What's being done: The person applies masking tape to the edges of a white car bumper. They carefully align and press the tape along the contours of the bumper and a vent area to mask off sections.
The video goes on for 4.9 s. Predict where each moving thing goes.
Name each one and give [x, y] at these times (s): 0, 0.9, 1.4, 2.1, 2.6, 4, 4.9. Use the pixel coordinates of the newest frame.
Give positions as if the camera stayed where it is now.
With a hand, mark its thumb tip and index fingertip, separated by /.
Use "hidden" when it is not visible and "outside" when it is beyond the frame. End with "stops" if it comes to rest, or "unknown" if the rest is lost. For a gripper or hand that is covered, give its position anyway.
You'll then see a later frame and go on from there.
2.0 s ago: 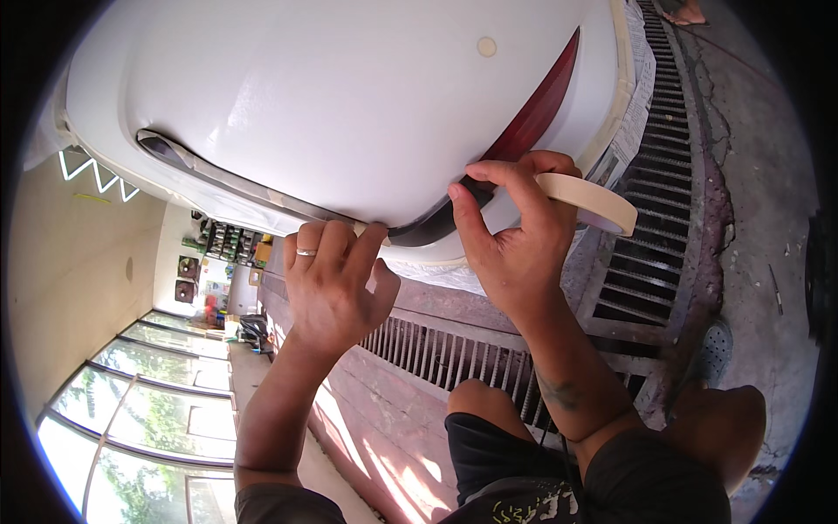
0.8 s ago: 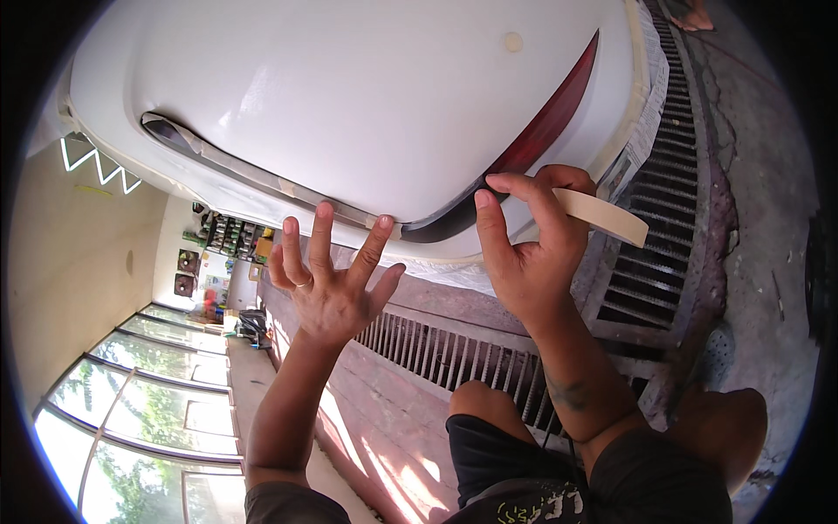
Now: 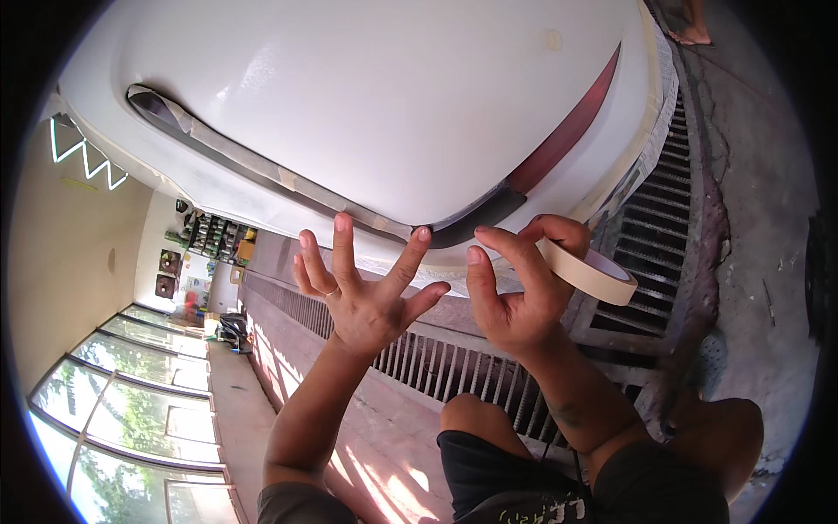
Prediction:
roll of beige masking tape: [589, 272] [599, 413] [621, 361] [611, 304] [603, 302] [679, 169] [565, 235]
small piece of masking tape: hidden hidden hidden hidden hidden [481, 297] [504, 281]
left hand: [446, 285]/[423, 232] [452, 251]/[449, 207] [441, 257]/[417, 215] [544, 348]/[533, 326] [600, 354]/[577, 316] [471, 306]/[459, 308] [491, 294]/[442, 258]
right hand: [473, 254]/[478, 238] [590, 428]/[594, 358] [612, 391]/[619, 353] [624, 354]/[610, 306] [603, 357]/[587, 310] [634, 198]/[629, 187] [518, 277]/[518, 288]

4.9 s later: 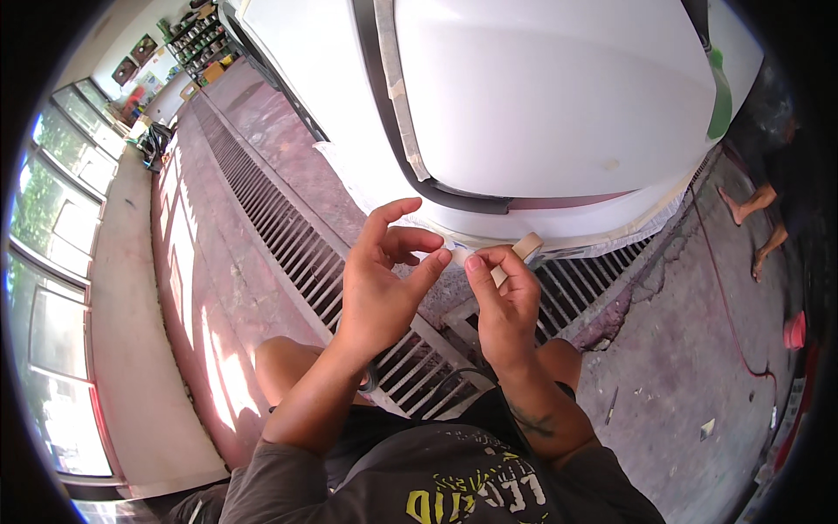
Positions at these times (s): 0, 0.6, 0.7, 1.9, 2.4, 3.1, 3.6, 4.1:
roll of beige masking tape: [516, 255] [544, 260] [550, 260] [556, 255] [553, 257] [552, 266] [551, 273] [547, 278]
small piece of masking tape: [460, 254] [425, 190] [430, 190] [430, 187] [430, 185] [429, 186] [427, 186] [423, 182]
left hand: [447, 257]/[428, 210] [420, 191]/[423, 193] [421, 188]/[424, 193] [425, 177]/[422, 187] [424, 176]/[421, 186] [420, 178]/[420, 183] [422, 176]/[417, 182] [418, 175]/[407, 193]
right hand: [471, 258]/[463, 264] [505, 249]/[516, 225] [510, 245]/[522, 225] [471, 253]/[486, 233] [472, 256]/[485, 238] [475, 264]/[488, 246] [477, 273]/[491, 255] [475, 286]/[487, 270]

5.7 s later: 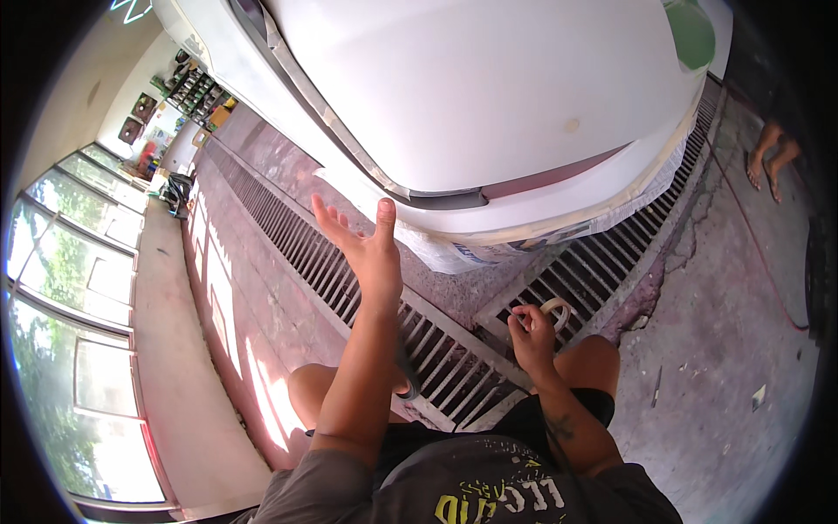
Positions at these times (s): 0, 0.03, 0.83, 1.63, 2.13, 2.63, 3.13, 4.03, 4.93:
roll of beige masking tape: [553, 316] [552, 315] [552, 315] [546, 315] [548, 315] [532, 309] [515, 315] [518, 318] [497, 308]
left hand: [394, 193]/[319, 198] [397, 195]/[316, 197] [390, 185]/[305, 174] [449, 214]/[362, 203] [408, 224]/[404, 190] [506, 271]/[526, 231] [459, 314]/[448, 306] [495, 338]/[496, 307] [475, 316]/[469, 308]
right hand: [509, 318]/[515, 312] [510, 318]/[515, 312] [509, 318]/[516, 312] [505, 316]/[509, 312] [506, 316]/[510, 313] [490, 319]/[496, 306] [505, 334]/[509, 314] [499, 350]/[502, 320] [490, 317]/[493, 274]

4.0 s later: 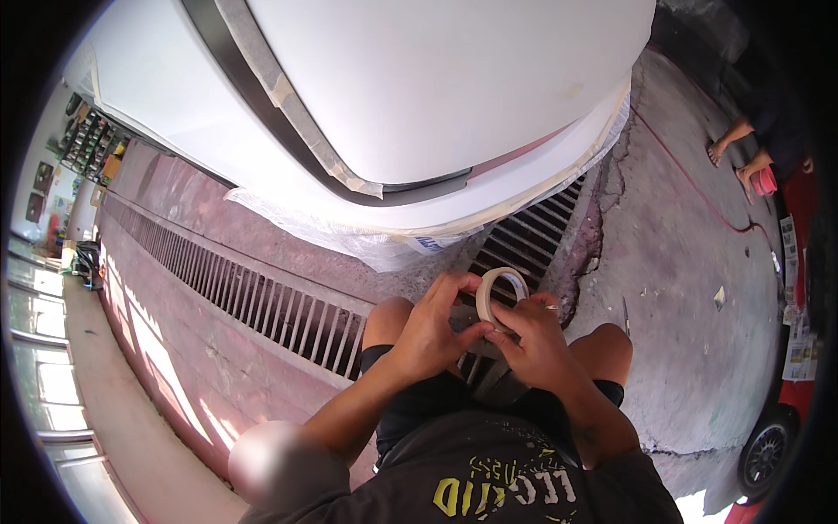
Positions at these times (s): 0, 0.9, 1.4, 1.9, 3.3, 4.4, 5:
roll of beige masking tape: [503, 297] [493, 295] [626, 240] [563, 199] [534, 166] [533, 169] [580, 249]
short strip of masking tape: hidden [474, 309] [423, 223] [408, 216] [394, 185] stops
left hand: [486, 325]/[479, 293] [466, 310]/[458, 304] [405, 227]/[393, 225] [376, 210]/[367, 207] [364, 192]/[373, 186] [354, 209]/[374, 180] [396, 211]/[406, 179]
right hand: [492, 336]/[486, 305] [492, 307]/[487, 261] [524, 230]/[548, 204] [452, 221]/[435, 219] [426, 193]/[422, 189] [431, 196]/[428, 196] [497, 254]/[509, 245]

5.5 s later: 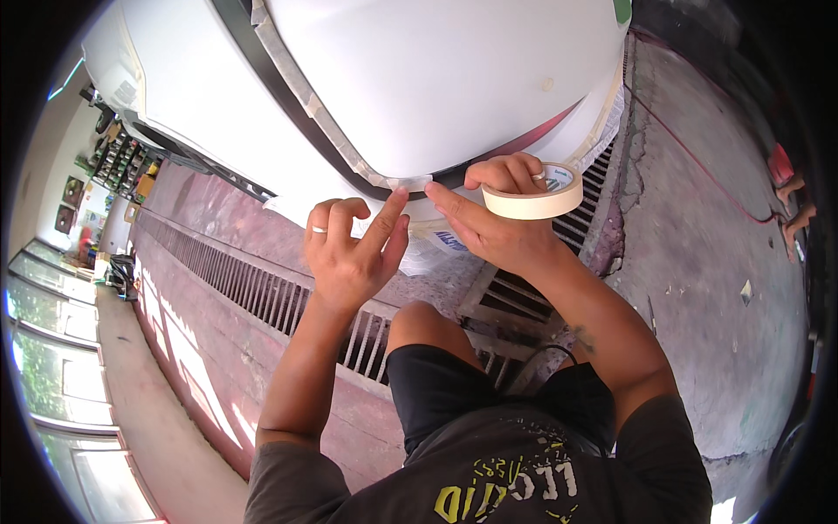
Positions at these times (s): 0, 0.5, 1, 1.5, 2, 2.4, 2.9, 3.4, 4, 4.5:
roll of beige masking tape: [533, 191] [561, 246] [591, 268] [595, 269] [543, 279] [534, 280] [534, 284] [515, 300] [550, 239] [579, 198]
longer strip of masking tape: hidden hidden hidden hidden hidden hidden hidden hidden [496, 259] [455, 199]
left hand: [396, 215]/[404, 186] [402, 209]/[427, 183] [376, 218]/[380, 181] [410, 232]/[406, 182] [474, 277]/[471, 254] [520, 312]/[524, 270] [520, 309]/[522, 271] [497, 295]/[496, 282] [472, 263]/[462, 262] [429, 207]/[420, 208]
right hand: [453, 206]/[431, 192] [497, 251]/[483, 238] [536, 268]/[540, 248] [542, 269]/[547, 249] [534, 288]/[555, 227] [521, 318]/[556, 229] [521, 319]/[550, 238] [509, 337]/[521, 252] [524, 241]/[518, 198] [498, 198]/[503, 193]

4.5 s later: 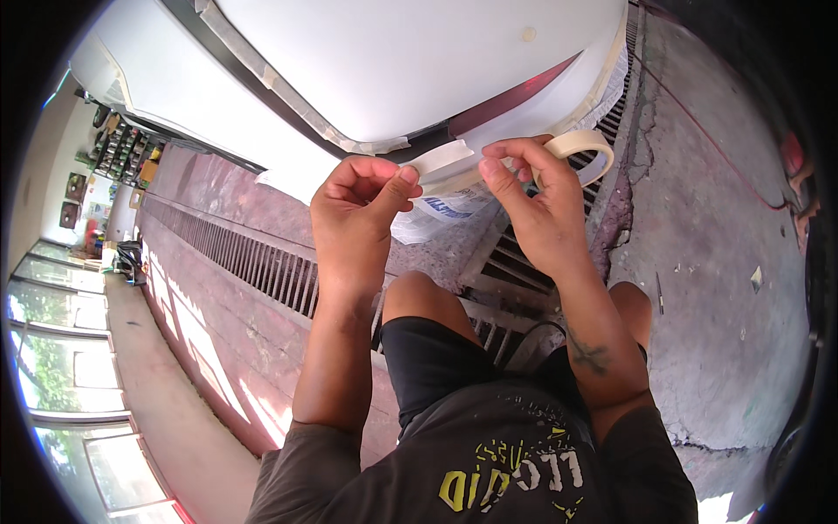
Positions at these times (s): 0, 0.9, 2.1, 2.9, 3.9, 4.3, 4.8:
roll of beige masking tape: [577, 159] [529, 133] stops
longer strip of masking tape: [439, 159] [430, 132] [424, 131] stops
left hand: [410, 168]/[402, 170] [394, 150]/[400, 141] [394, 146]/[394, 140] [390, 146]/[391, 139] [376, 159]/[400, 134] [384, 168]/[401, 135] [389, 168]/[398, 135]
right hand: [485, 156]/[494, 153] [451, 126]/[446, 133] [449, 122]/[441, 129] [449, 124]/[442, 129] [449, 124]/[448, 132] stops

